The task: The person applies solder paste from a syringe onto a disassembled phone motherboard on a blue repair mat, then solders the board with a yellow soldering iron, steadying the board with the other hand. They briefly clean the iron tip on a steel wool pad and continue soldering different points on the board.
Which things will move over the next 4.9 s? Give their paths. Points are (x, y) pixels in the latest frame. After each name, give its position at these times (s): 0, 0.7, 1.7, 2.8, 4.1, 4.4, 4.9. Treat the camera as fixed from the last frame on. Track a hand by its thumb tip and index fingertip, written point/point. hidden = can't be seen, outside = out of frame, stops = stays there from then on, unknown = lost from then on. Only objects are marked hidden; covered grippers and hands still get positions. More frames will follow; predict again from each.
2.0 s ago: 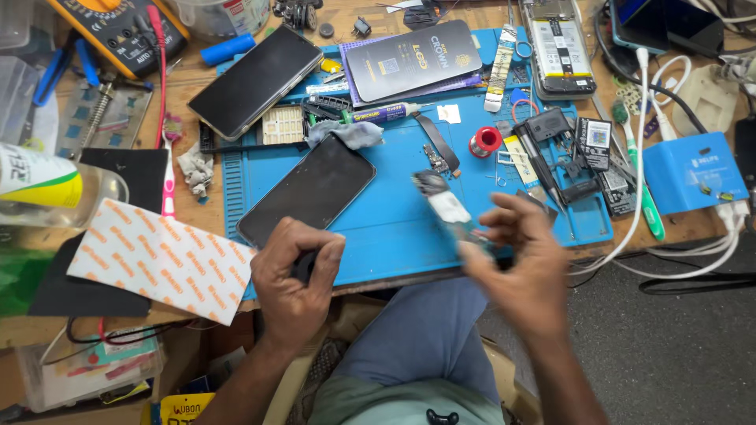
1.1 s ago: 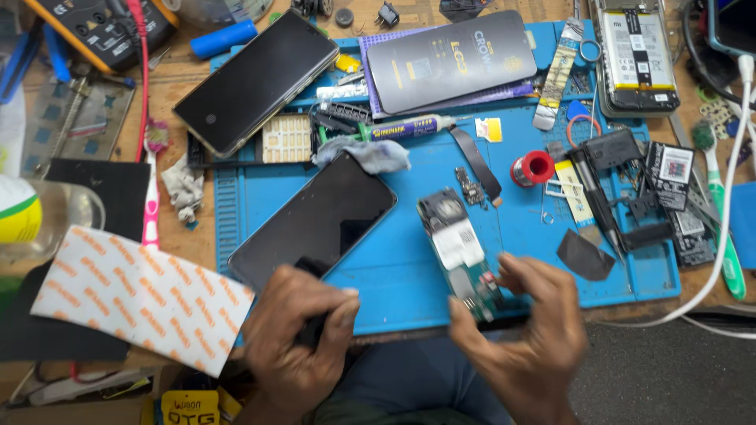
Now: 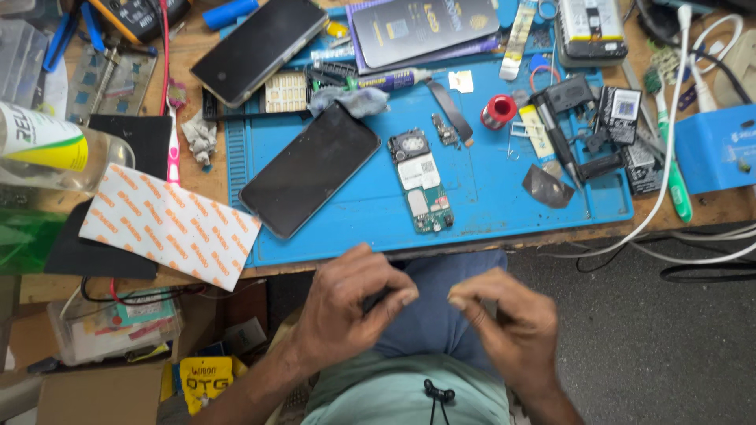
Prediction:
left hand: (414, 294)/(405, 291) (403, 269)/(397, 269) (374, 205)/(371, 209) (379, 207)/(373, 209) (381, 204)/(373, 208) (388, 198)/(382, 202) (401, 161)/(393, 160)
right hand: (455, 295)/(456, 286) (437, 278)/(442, 271) (728, 68)/(729, 45) (602, 64)/(606, 50) outside (559, 77)/(565, 54) (402, 145)/(394, 128)

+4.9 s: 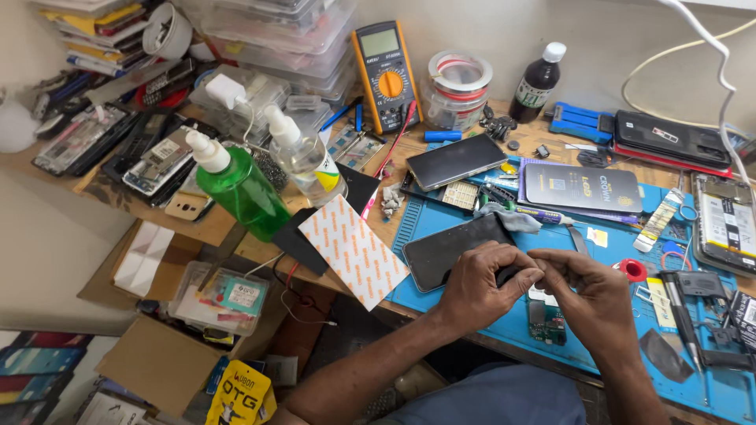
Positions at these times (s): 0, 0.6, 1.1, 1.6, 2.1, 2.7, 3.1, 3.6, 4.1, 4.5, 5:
flux paste syringe with green plunger: (532, 214) (532, 214) (521, 210) (627, 199) (669, 324) (643, 347) (639, 348) (637, 350) (637, 350) (637, 352) (643, 348)
left hand: (540, 275)/(532, 272) (549, 310)/(540, 306) (546, 291)/(536, 290) (537, 281)/(528, 282) (538, 284)/(531, 286) (537, 288)/(530, 290) stops
right hand: (538, 265)/(534, 250) (611, 315)/(613, 302) (551, 223)/(537, 211) (633, 216)/(638, 198) (631, 328)/outside (609, 350)/(721, 350) (604, 353)/(711, 350) (603, 353)/(701, 348) (607, 355)/(708, 349) (603, 354)/(710, 356) (616, 349)/(730, 354)

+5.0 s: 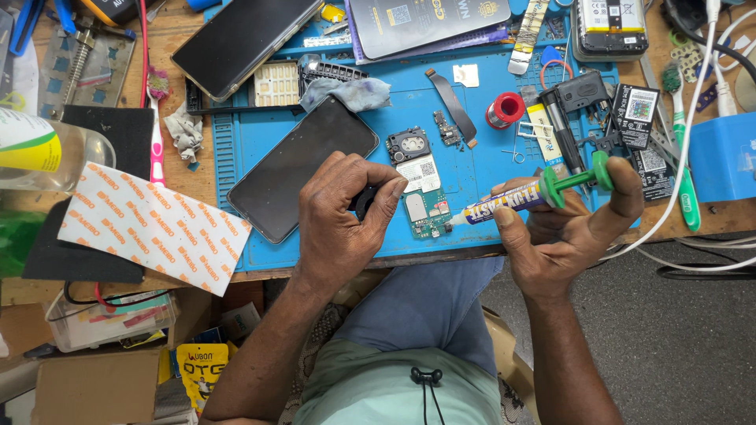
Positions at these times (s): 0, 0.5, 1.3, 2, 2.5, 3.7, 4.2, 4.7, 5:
flux paste syringe with green plunger: (528, 196) (523, 195) (523, 195) (553, 173) (397, 58) hidden outside outside hidden
slim yellow soldering iron: hidden hidden hidden hidden hidden outside outside (703, 286) (555, 323)
left hand: (403, 183)/(395, 190) (404, 182)/(396, 189) (404, 181)/(394, 188) (397, 175)/(385, 179) (390, 166)/(380, 173) (365, 176)/(359, 173) (370, 183)/(364, 184) (377, 210)/(368, 212) (354, 244)/(343, 247)
right hand: (504, 204)/(611, 170) (498, 204)/(596, 167) (496, 205)/(599, 171) (530, 178)/(668, 141) (426, 76)/(390, 40) (452, 21)/outside outside unknown

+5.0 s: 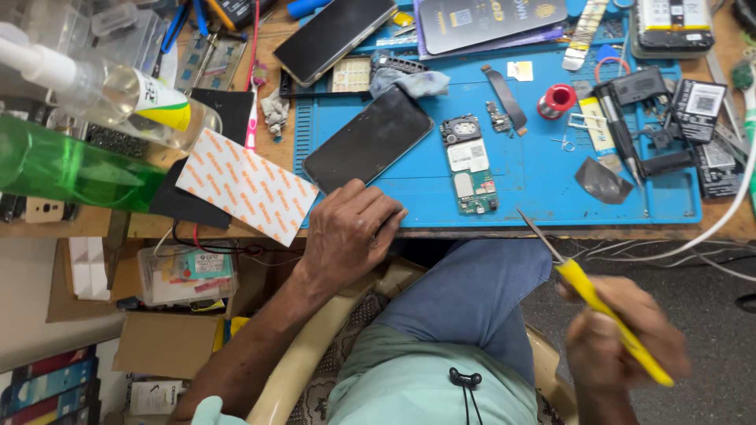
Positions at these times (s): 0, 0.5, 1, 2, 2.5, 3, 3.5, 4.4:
slim yellow soldering iron: (594, 297) (479, 276) (474, 257) (458, 256) stops
left hand: (403, 213)/(393, 214) (392, 227)/(379, 226) (385, 211)/(370, 212) (381, 219)/(372, 215) (376, 227)/(383, 210) (376, 229)/(383, 213) stops
right hand: (604, 309)/(603, 290) (474, 273)/(482, 258) (458, 248)/(468, 238) (446, 245)/(455, 240) (449, 240)/(459, 236) stops

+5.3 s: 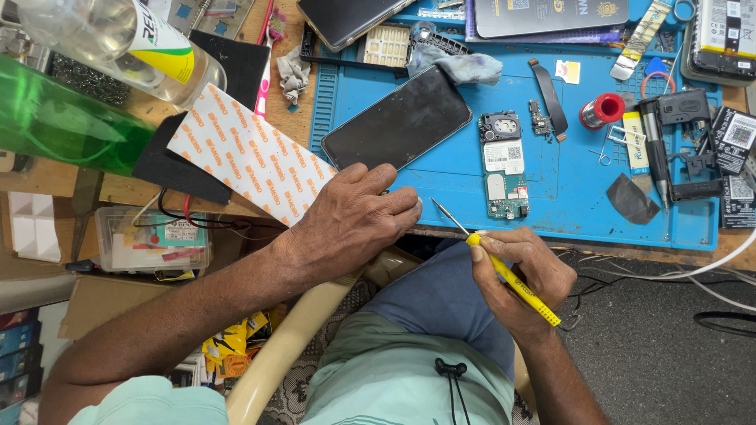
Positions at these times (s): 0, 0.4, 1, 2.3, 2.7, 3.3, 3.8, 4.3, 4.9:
green phone motherboard: (503, 165) (503, 165) (503, 165) (511, 191) (479, 199) (485, 206) (489, 209) (492, 201) (493, 188)
slim yellow soldering iron: (496, 262) (494, 262) (502, 260) (623, 203) (561, 193) (629, 231) (597, 222) (621, 235) (575, 226)
left hand: (399, 225)/(400, 211) (399, 225)/(400, 212) (401, 223)/(400, 211) (420, 211)/(425, 198) (460, 212)/(460, 201) (498, 201)/(502, 195) (519, 205)/(515, 197) (492, 214)/(489, 206) (476, 214)/(478, 199)
right hand: (475, 245)/(488, 243) (474, 247)/(486, 243) (478, 244)/(490, 241) (540, 225)/(586, 182) (508, 227)/(529, 179) (622, 251)/(617, 207) (529, 218)/(574, 208) (546, 222)/(589, 222) (501, 231)/(551, 201)

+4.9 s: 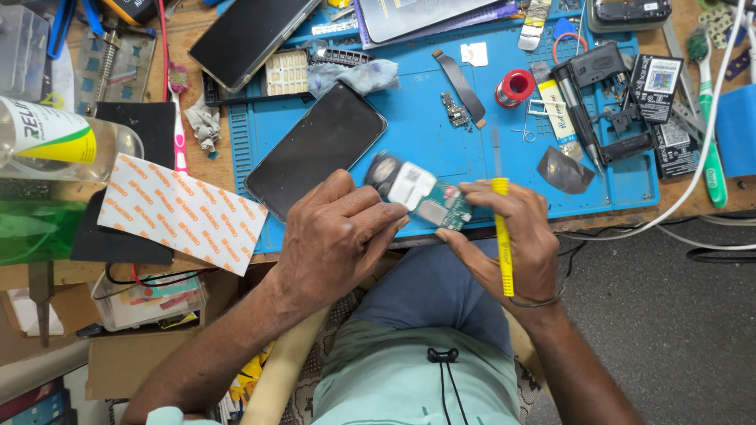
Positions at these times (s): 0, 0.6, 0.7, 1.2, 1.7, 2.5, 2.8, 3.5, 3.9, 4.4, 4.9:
slim yellow soldering iron: (502, 215) (473, 211) (445, 205) (418, 193) (443, 182) (507, 198) (498, 213) (644, 220) (623, 186) (598, 199) (599, 198)
left hand: (402, 225)/(400, 211) (359, 239)/(356, 230) (355, 245)/(352, 237) (356, 258)/(354, 250) (367, 213)/(360, 207) (377, 196)/(366, 197) (375, 194)/(365, 197) (364, 202)/(361, 194) (365, 204)/(361, 195) stops
right hand: (439, 232)/(472, 197) (457, 222)/(446, 215) (456, 221)/(431, 215) (444, 200)/(404, 199) (429, 218)/(430, 182) (487, 194)/(492, 171) (465, 197)/(477, 178) (629, 205)/(637, 190) (605, 165)/(609, 155) (578, 180)/(581, 169) (578, 177)/(580, 166)

